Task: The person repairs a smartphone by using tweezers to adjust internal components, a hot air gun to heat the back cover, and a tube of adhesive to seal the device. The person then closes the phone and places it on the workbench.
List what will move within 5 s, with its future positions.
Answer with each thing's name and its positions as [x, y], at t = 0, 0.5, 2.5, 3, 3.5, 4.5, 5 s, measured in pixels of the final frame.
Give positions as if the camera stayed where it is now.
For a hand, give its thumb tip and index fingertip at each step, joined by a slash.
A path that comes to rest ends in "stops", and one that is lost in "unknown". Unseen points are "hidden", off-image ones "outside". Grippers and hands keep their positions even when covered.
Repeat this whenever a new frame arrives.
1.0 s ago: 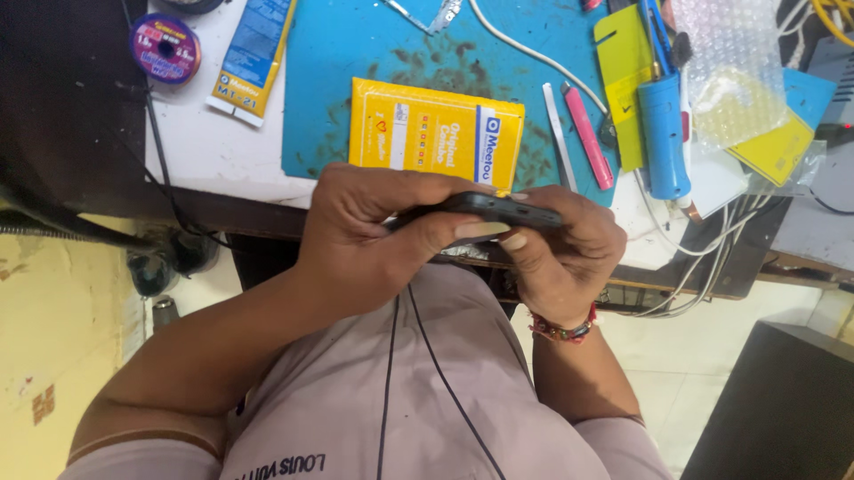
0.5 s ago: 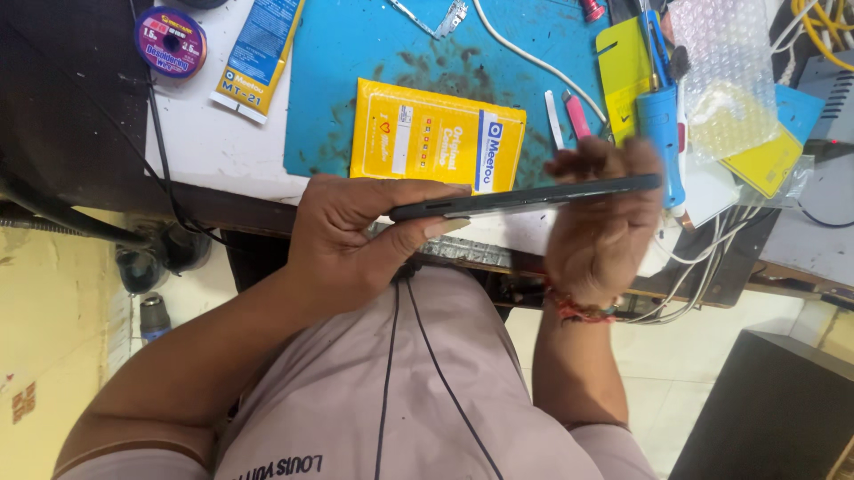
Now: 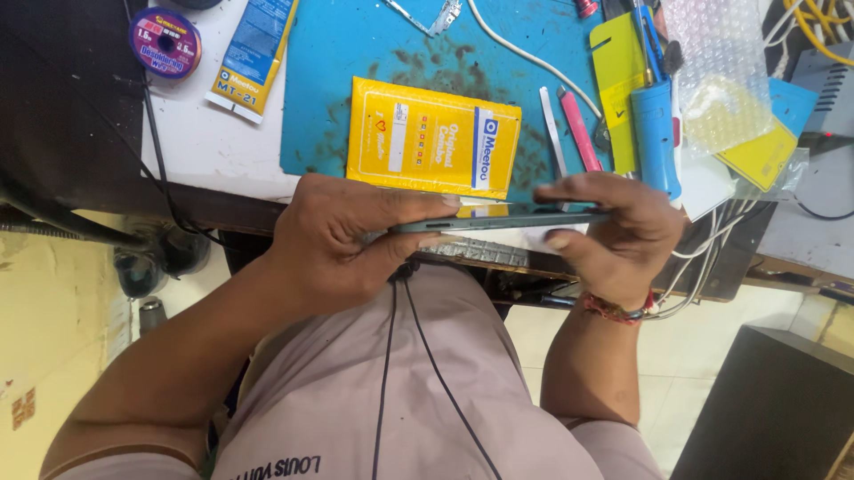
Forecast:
black smartphone: [500, 220] [501, 216] [415, 134] [407, 137] stops
left hand: [420, 233]/[450, 203] [424, 228]/[448, 198] [482, 195]/[485, 84] [506, 239]/[512, 136] [572, 177]/[588, 179] [480, 214]/[495, 205] [479, 214]/[495, 207]
right hand: [555, 235]/[576, 192] [546, 239]/[554, 207] unknown

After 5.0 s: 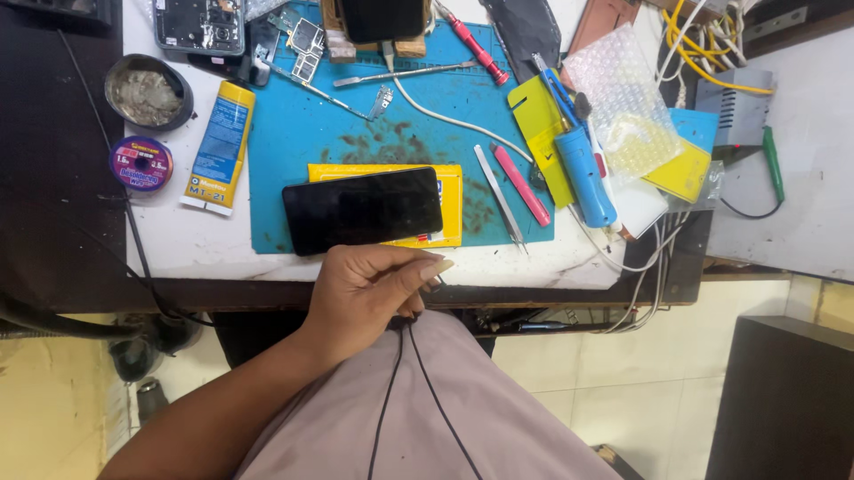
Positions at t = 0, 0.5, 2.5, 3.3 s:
small dark SIM tray: [436, 279] [429, 279] [408, 252] [410, 249]
left hand: [426, 270]/[441, 260] [421, 268]/[434, 263] [395, 239]/[410, 239] [396, 237]/[402, 233]

